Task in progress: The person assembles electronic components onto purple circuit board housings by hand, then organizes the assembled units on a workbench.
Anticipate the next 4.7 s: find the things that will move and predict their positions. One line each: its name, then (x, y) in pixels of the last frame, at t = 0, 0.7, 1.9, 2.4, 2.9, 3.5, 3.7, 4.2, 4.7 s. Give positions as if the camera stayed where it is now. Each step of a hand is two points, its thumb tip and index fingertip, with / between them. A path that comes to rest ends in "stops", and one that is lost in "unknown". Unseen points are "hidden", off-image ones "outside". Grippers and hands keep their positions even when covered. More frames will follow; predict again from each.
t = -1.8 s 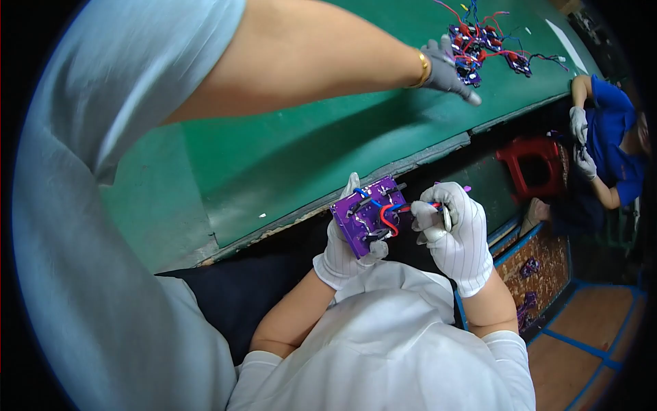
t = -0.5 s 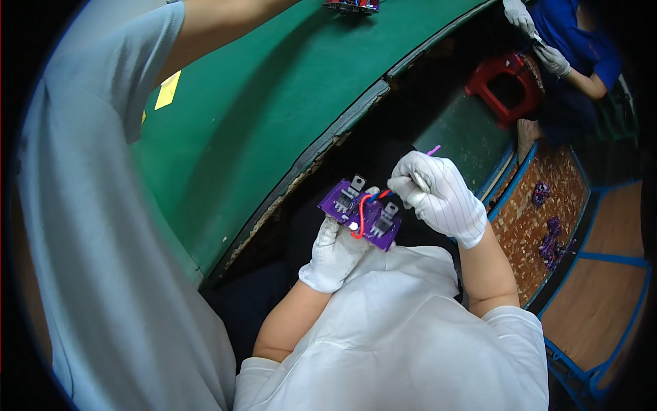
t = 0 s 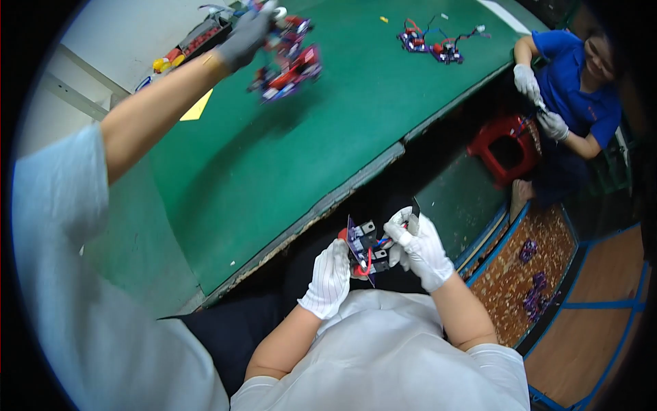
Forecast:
purple circuit board with wires: (362, 250) (388, 231) (367, 271) (334, 225) (340, 271) (352, 267) (351, 265) (374, 249) (356, 281)
flat metal blade tool: (415, 218) (426, 233) hidden hidden hidden (379, 280) (371, 269) (429, 241) hidden
left hand: (352, 247)/(351, 225) (384, 247)/(381, 197) (353, 247)/(389, 271) (347, 257)/(334, 231) (342, 227)/(354, 243) (365, 265)/(331, 222) (356, 258)/(337, 221) (387, 280)/(347, 208) (350, 255)/(371, 247)
right hand: (392, 226)/(395, 229) (416, 210)/(408, 201) (384, 266)/(370, 258) unknown

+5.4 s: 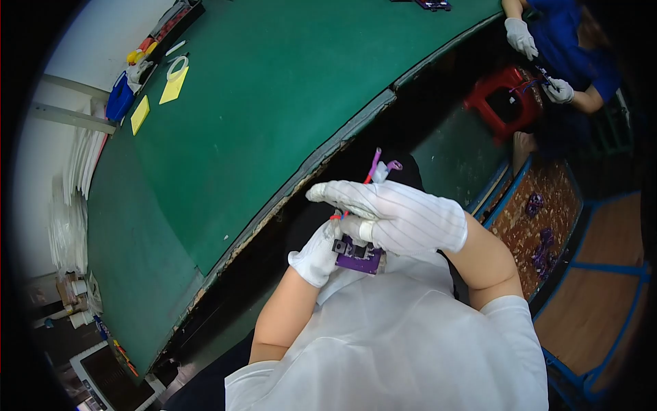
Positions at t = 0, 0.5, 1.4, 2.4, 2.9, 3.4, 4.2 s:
purple circuit board with wires: (358, 250) (358, 252) (391, 228) (418, 241) (348, 197) (370, 209) (372, 223)
left hand: (339, 218)/(376, 226) (322, 200)/(377, 208) (374, 212)/(374, 179) (415, 215)/(417, 207) (319, 180)/(330, 188) (340, 194)/(347, 181) (329, 204)/(326, 199)
right hand: (350, 227)/(322, 195) (364, 246)/(344, 227) (426, 228)/(428, 228) (423, 170)/(417, 159) (356, 199)/(366, 153) (374, 222)/(369, 180) (396, 189)/(363, 196)

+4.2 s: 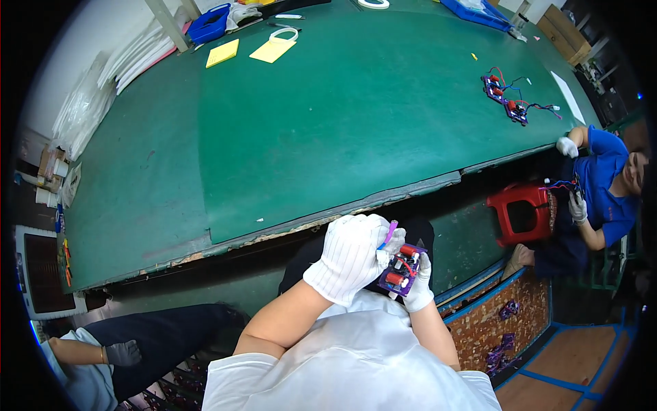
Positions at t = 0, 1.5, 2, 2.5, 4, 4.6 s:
purple circuit board with wires: (401, 270) (407, 259) (412, 267) (406, 269) (408, 252) (408, 251)
flat metal blade tool: hidden (430, 238) (447, 277) (454, 251) (449, 267) (452, 267)
left hand: (386, 240)/(386, 235) (390, 251)/(403, 234) (402, 261)/(396, 247) (376, 256)/(388, 234) (396, 250)/(384, 220) (366, 229)/(390, 216)
right hand: (428, 251)/(393, 244) (410, 296)/(429, 229) (420, 267)/(431, 254) (435, 247)/(425, 250) (437, 261)/(421, 243) (448, 263)/(422, 243)

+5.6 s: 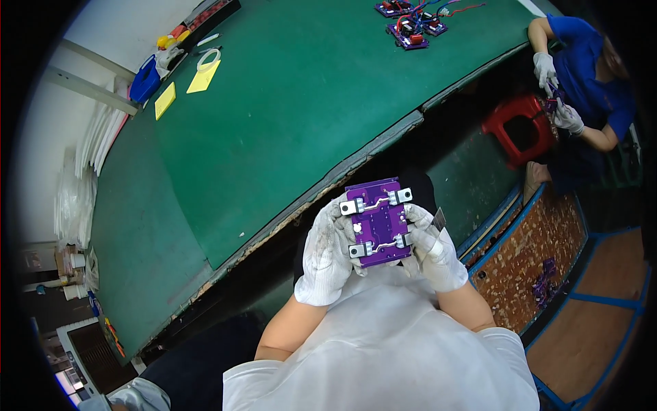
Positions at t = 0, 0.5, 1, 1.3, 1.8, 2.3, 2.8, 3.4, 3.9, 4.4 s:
purple circuit board with wires: (378, 222) (367, 227) (327, 228) (182, 227) hidden hidden hidden hidden hidden hidden
purple circuit board with wires: (549, 266) (549, 266) (549, 266) (549, 266) (549, 266) (549, 266) (537, 247) (473, 213) (319, 223) (346, 230)
flat metal blade tool: (435, 228) (426, 224) (388, 227) (404, 186) hidden hidden hidden (505, 249) (401, 234) (408, 220)
left hand: (324, 217)/(350, 192) (328, 222)/(332, 180) (310, 222)/(328, 209) (188, 215)/(179, 215) (277, 176)/(257, 152) unknown
right hand: (415, 228)/(391, 211) (401, 229)/(380, 219) (372, 228)/(360, 213) (402, 195)/(399, 197) (489, 280)/(486, 283) (532, 278)/(528, 280) (515, 249)/(509, 248) (498, 251)/(483, 264) (396, 246)/(389, 229) (376, 211)/(374, 204)

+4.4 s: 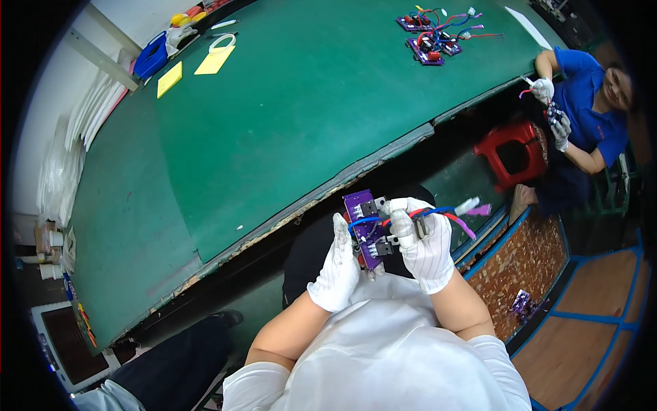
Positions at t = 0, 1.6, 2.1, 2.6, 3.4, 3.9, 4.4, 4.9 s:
purple circuit board with wires: (368, 229) (395, 227) (395, 241) (395, 209) (369, 240) (377, 237) (354, 234) (398, 279)
flat metal blade tool: (422, 225) (428, 210) (416, 234) (428, 209) hidden hidden (436, 223) (402, 214)
left hand: (333, 214)/(378, 215) (353, 213)/(384, 208) (382, 254)/(380, 199) (366, 236)/(346, 204) (370, 211)/(363, 196) (373, 202)/(394, 200) (309, 201)/(361, 195) (405, 253)/(405, 249)
right hand: (392, 214)/(389, 207) (404, 203)/(401, 213) (412, 204)/(401, 220) (429, 176)/(415, 187) (395, 207)/(391, 209) (389, 224)/(386, 201) (445, 191)/(430, 184) (403, 236)/(393, 215)

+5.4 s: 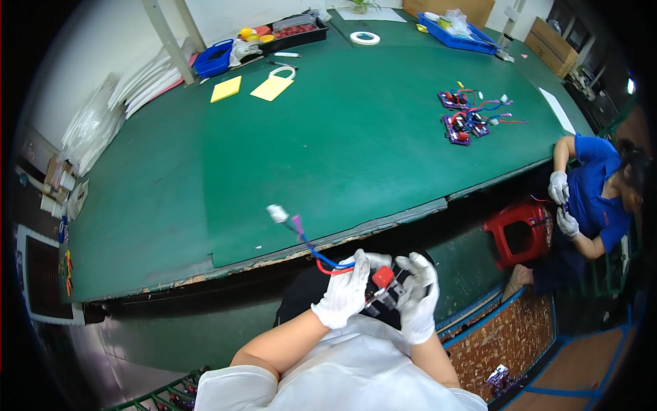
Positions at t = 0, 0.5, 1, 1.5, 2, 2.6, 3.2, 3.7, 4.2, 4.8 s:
purple circuit board with wires: (380, 285) (375, 296) (368, 296) (407, 296) (402, 288) (409, 291) (396, 300) (393, 281) (399, 273) (399, 274)
flat metal blade tool: (401, 272) (398, 274) (393, 277) (425, 269) (434, 273) (433, 297) (445, 287) (424, 302) (436, 291) (442, 286)
left hand: (370, 259)/(390, 274) (351, 262)/(352, 271) (354, 264)/(349, 270) (386, 318)/(395, 257) (399, 322)/(397, 257) (378, 282)/(378, 284) (366, 293)/(376, 273) (365, 277)/(370, 258) (393, 284)/(388, 265) (359, 257)/(386, 259)
right hand: (424, 265)/(412, 252) (391, 280)/(372, 269) (381, 280)/(372, 269) (430, 288)/(390, 264) (421, 287)/(398, 255) (406, 288)/(430, 263) (423, 282)/(416, 267) (400, 304)/(411, 272) (414, 289)/(409, 272) (439, 280)/(417, 268)

